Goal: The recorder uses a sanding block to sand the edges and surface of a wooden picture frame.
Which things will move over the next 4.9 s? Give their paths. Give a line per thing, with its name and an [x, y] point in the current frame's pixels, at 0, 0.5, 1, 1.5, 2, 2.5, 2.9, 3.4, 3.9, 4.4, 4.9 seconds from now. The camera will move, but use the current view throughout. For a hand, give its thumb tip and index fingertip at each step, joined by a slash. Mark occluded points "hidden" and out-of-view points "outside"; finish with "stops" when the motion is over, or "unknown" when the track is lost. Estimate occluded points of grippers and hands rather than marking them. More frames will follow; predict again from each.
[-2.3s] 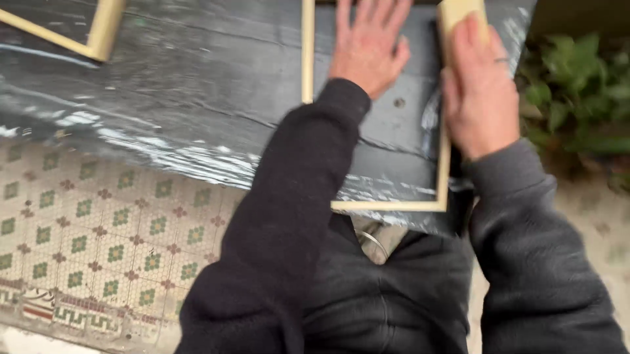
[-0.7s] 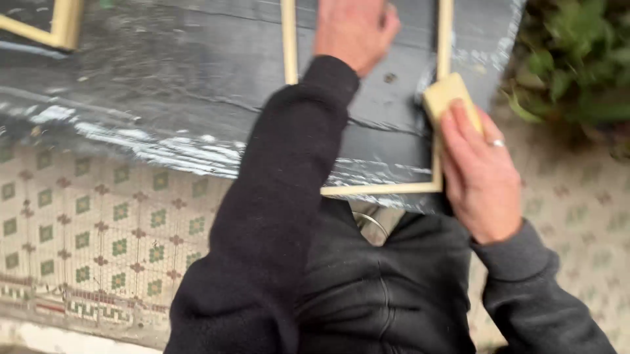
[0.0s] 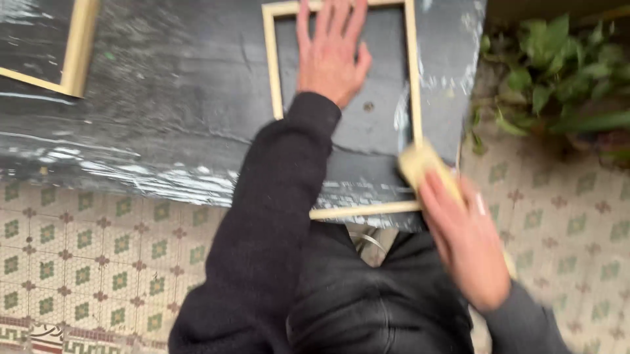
light wooden picture frame: [348, 106] [353, 104] [349, 105] [348, 106] [353, 110] [351, 111] [359, 119] [348, 116] [355, 110] [347, 114] [348, 105]
pale yellow sanding block: [448, 195] [443, 200] [424, 151] [424, 111] [429, 46] [433, 116] [438, 134] [429, 66] [440, 52] [433, 101] [438, 164]
left hand: [364, 41]/outside [362, 43]/outside [356, 49]/outside [360, 49]/outside [364, 53]/outside [366, 51]/outside [365, 54]/outside [361, 55]/outside [368, 50]/outside [363, 51]/outside [358, 48]/outside
right hand: [431, 219]/[422, 184] [425, 219]/[421, 187] [408, 171]/[407, 126] [407, 134]/[410, 86] [408, 77]/[418, 30] [414, 126]/[424, 80] [421, 147]/[431, 105] [409, 85]/[418, 41] [420, 71]/[433, 24] [416, 121]/[427, 77] [416, 182]/[423, 138]

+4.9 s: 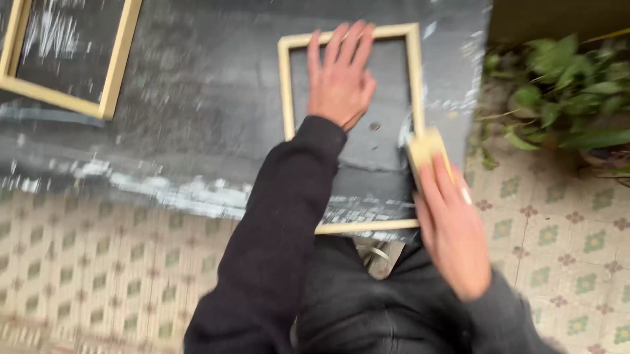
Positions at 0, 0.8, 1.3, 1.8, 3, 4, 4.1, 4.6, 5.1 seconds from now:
light wooden picture frame: [354, 128] [356, 131] [352, 138] [354, 154] [332, 143] [336, 144] [334, 138] [333, 145] [335, 149]
pale yellow sanding block: [438, 183] [436, 141] [433, 237] [508, 188] [445, 138] [437, 147] [442, 126] [438, 202] [436, 139]
left hand: [363, 78]/[364, 32] [367, 75]/[368, 28] [360, 85]/[362, 41] [351, 93]/[353, 75] [388, 111]/[397, 70] [386, 117]/[396, 76] [388, 117]/[398, 75] [387, 117]/[397, 74] [388, 123]/[397, 81]
right hand: [418, 200]/[423, 160] [416, 158]/[424, 117] [418, 251]/[418, 218] [504, 202]/[521, 166] [426, 162]/[426, 123] [422, 164]/[420, 124] [427, 145]/[431, 111] [421, 215]/[421, 183] [423, 161]/[426, 126]

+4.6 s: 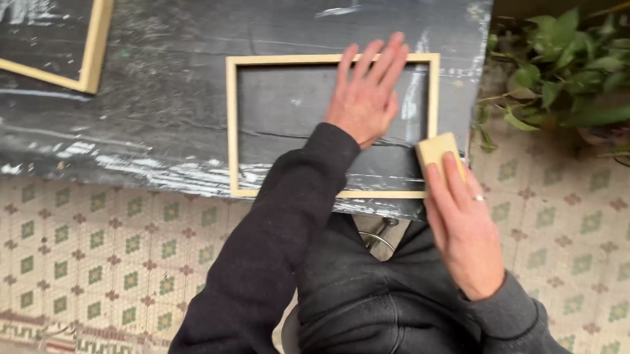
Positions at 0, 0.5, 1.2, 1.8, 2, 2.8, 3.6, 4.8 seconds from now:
light wooden picture frame: [332, 127] [335, 132] [338, 133] [334, 130] [330, 130] [327, 126] [323, 134] [343, 142]
pale yellow sanding block: [450, 185] [448, 115] [454, 140] [449, 184] [446, 111] [448, 99] [454, 96] [556, 224]
left hand: [391, 95]/[403, 45] [392, 101]/[402, 53] [390, 104]/[403, 54] [390, 98]/[403, 47] [387, 101]/[399, 52] [382, 100]/[396, 48] [379, 108]/[391, 54] [398, 86]/[405, 41]
right hand: [430, 201]/[431, 165] [433, 141]/[436, 100] [435, 156]/[432, 111] [433, 195]/[430, 157] [432, 141]/[430, 98] [432, 136]/[431, 101] [437, 121]/[434, 80] [533, 229]/[559, 200]

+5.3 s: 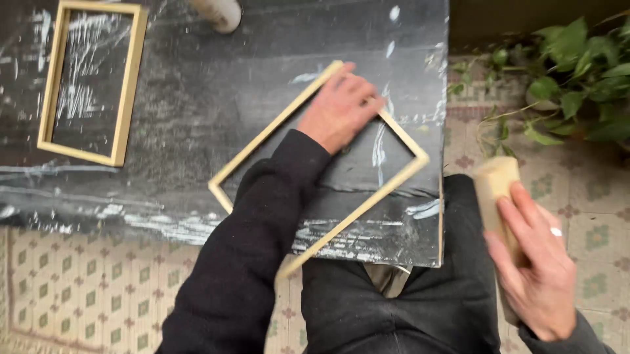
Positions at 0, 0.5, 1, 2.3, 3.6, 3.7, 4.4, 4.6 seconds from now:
light wooden picture frame: [318, 169] [340, 163] [346, 158] stops
pale yellow sanding block: [508, 228] [431, 120] [402, 122] [399, 171] [404, 192] [400, 138] [406, 177] [396, 106]
left hand: [362, 109]/[376, 97] [347, 85]/[368, 55] [361, 92]/[367, 53] [362, 90]/[366, 54] [364, 91]/[370, 52] [364, 91]/[370, 52] [365, 90]/[370, 50] [365, 93]/[371, 55]
right hand: [488, 232]/[503, 197] [413, 128]/[412, 85] [390, 133]/[389, 94] [389, 186]/[384, 150] [391, 197]/[386, 162] [387, 152]/[382, 116] [392, 179]/[389, 143] [386, 128]/[381, 93]

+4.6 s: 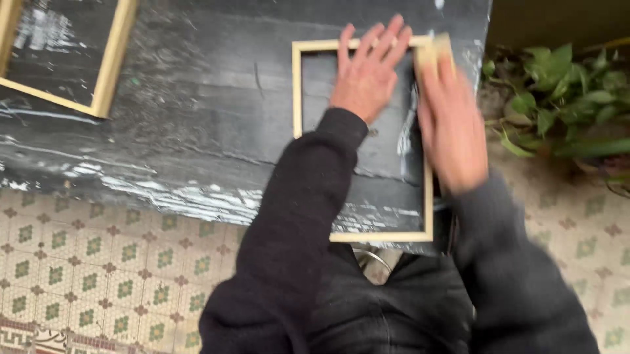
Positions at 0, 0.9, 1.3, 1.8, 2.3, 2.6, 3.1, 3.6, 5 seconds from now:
pale yellow sanding block: [441, 92] [447, 106] [438, 148] [455, 119] [455, 193] [457, 114] [452, 92] [442, 154] [448, 93]
right hand: [425, 115]/[426, 75] [429, 120]/[429, 82] [423, 166]/[422, 130] [440, 160]/[441, 122] [438, 211]/[435, 173] [438, 144]/[438, 107] [435, 115]/[438, 73] [421, 162]/[426, 115] [429, 99]/[438, 58]

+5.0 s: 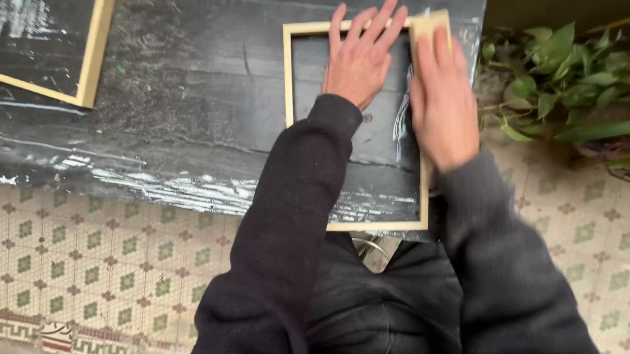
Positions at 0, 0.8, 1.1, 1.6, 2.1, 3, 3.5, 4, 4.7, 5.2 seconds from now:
light wooden picture frame: [356, 126] [356, 130] [355, 126] [349, 133] [345, 160] [325, 125] [328, 136] [325, 130] [323, 135] [324, 135]
pale yellow sanding block: [435, 73] [435, 100] [436, 71] [458, 68] [518, 253] [442, 153] [440, 185] [443, 115] [440, 117] [439, 205]
left hand: [385, 56]/[403, 8] [382, 56]/[404, 8] [378, 59]/[400, 11] [365, 61]/[388, 15] [340, 81]/[357, 60] [382, 102]/[394, 57] [379, 105]/[391, 56] [379, 108]/[395, 58] [373, 107]/[391, 64] [366, 104]/[393, 62]
right hand: [416, 80]/[424, 36] [421, 112]/[427, 67] [417, 87]/[426, 48] [441, 74]/[447, 25] [506, 250]/[527, 225] [425, 175]/[424, 132] [421, 194]/[420, 152] [424, 142]/[428, 100] [423, 140]/[427, 101] [421, 203]/[422, 165]

